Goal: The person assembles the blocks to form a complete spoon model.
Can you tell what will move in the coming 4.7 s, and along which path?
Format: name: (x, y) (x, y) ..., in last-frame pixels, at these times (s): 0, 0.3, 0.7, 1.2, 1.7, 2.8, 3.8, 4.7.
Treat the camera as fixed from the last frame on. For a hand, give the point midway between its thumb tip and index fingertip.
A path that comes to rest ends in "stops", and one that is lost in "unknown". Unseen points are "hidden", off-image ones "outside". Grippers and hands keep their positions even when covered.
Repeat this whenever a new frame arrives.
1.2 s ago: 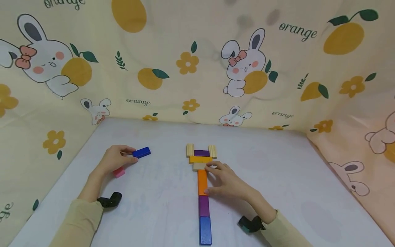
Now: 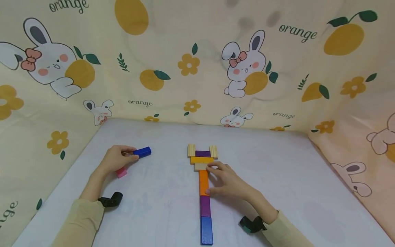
dark blue block: (143, 152) (142, 148) (145, 145) (157, 143) (178, 149) (200, 146) stops
left hand: (141, 154) (142, 151) (143, 148) (157, 146) (177, 151) (201, 145) (201, 146) (159, 150)

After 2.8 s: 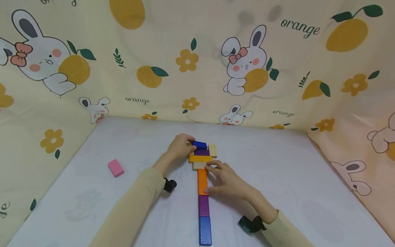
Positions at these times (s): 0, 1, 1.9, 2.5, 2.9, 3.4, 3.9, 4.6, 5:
pink block: (116, 168) (116, 168) (116, 168) (116, 168) (116, 168) (116, 168) (116, 168) (118, 176) (118, 176)
left hand: (200, 143) (200, 145) (157, 149) (111, 157) (107, 158) (108, 160) (112, 163) (116, 169) (122, 169)

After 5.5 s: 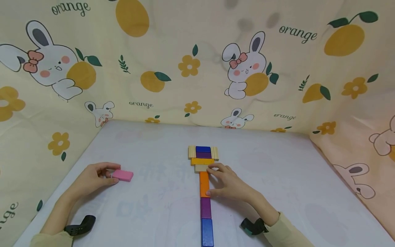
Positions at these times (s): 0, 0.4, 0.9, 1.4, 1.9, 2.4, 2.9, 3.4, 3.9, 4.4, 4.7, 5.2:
pink block: (123, 176) (123, 175) (123, 174) (123, 172) (123, 170) (128, 169) (151, 159) (184, 142) (196, 140) (201, 140) (202, 142) (203, 143)
left hand: (124, 173) (123, 173) (123, 173) (123, 172) (123, 170) (128, 169) (151, 159) (185, 142) (196, 139) (201, 140) stops

